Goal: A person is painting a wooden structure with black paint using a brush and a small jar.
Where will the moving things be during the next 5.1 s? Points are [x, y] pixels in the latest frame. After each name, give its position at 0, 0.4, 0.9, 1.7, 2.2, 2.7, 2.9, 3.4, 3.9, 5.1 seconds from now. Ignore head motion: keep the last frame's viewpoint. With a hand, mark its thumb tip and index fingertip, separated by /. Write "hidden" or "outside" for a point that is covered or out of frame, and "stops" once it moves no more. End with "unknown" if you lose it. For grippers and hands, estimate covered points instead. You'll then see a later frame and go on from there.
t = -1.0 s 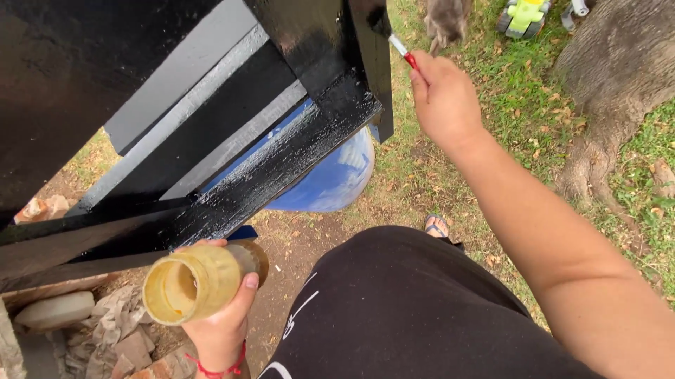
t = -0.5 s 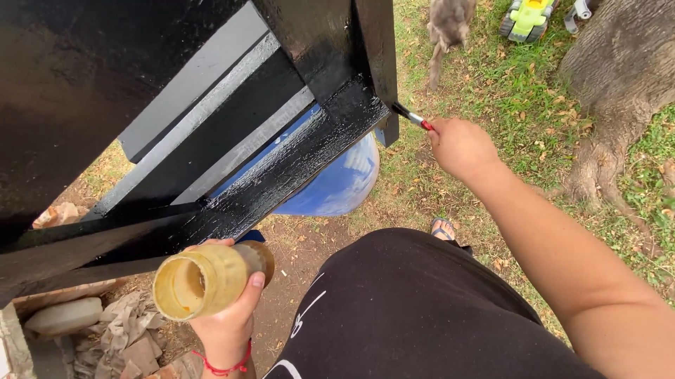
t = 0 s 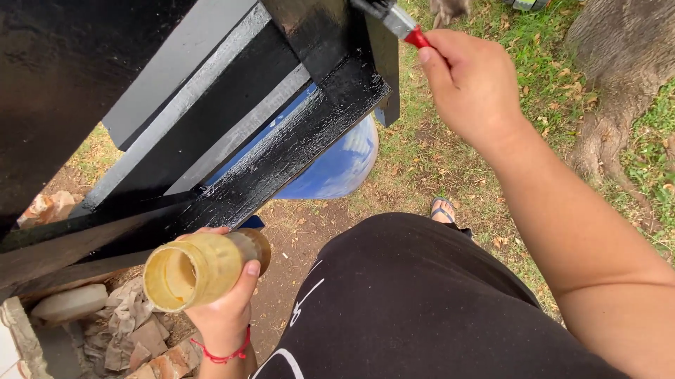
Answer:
red-handled paintbrush: [409, 32] [400, 74] [398, 58] [411, 115] [411, 69] [404, 84] [404, 59] [413, 101] [400, 55] [414, 65]
left hand: [254, 259]/[200, 236] [250, 262]/[185, 237] [256, 260]/[197, 238] [255, 268]/[190, 241] [255, 262]/[198, 236] [257, 264]/[192, 234] [263, 261]/[204, 232] [260, 265]/[201, 237] [264, 261]/[204, 233] [269, 263]/[209, 235]
right hand: [426, 47]/[430, 76] [411, 87]/[410, 104] [407, 67]/[395, 88] [419, 125]/[412, 140] [416, 88]/[406, 108] [406, 97]/[406, 122] [408, 68]/[423, 96] [413, 108]/[425, 129] [408, 73]/[420, 87] [420, 70]/[431, 96]

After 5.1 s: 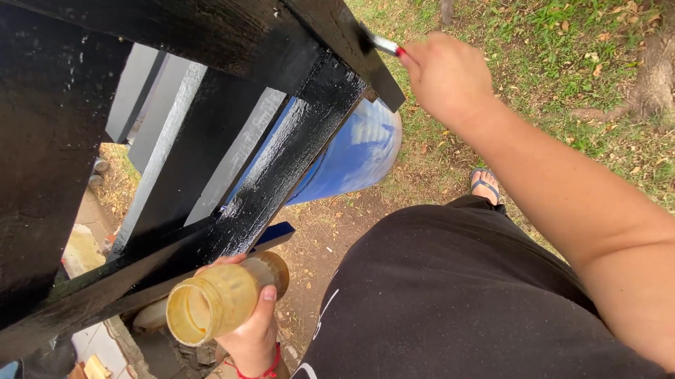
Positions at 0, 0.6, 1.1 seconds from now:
red-handled paintbrush: [394, 49] [391, 55] [383, 70]
yellowish open jar: [226, 297] [228, 304] [242, 293]
left hand: [270, 284]/[213, 266] [273, 292]/[214, 273] [287, 280]/[224, 261]
right hand: [401, 54]/[421, 76] [398, 63]/[409, 77] [388, 78]/[390, 100]

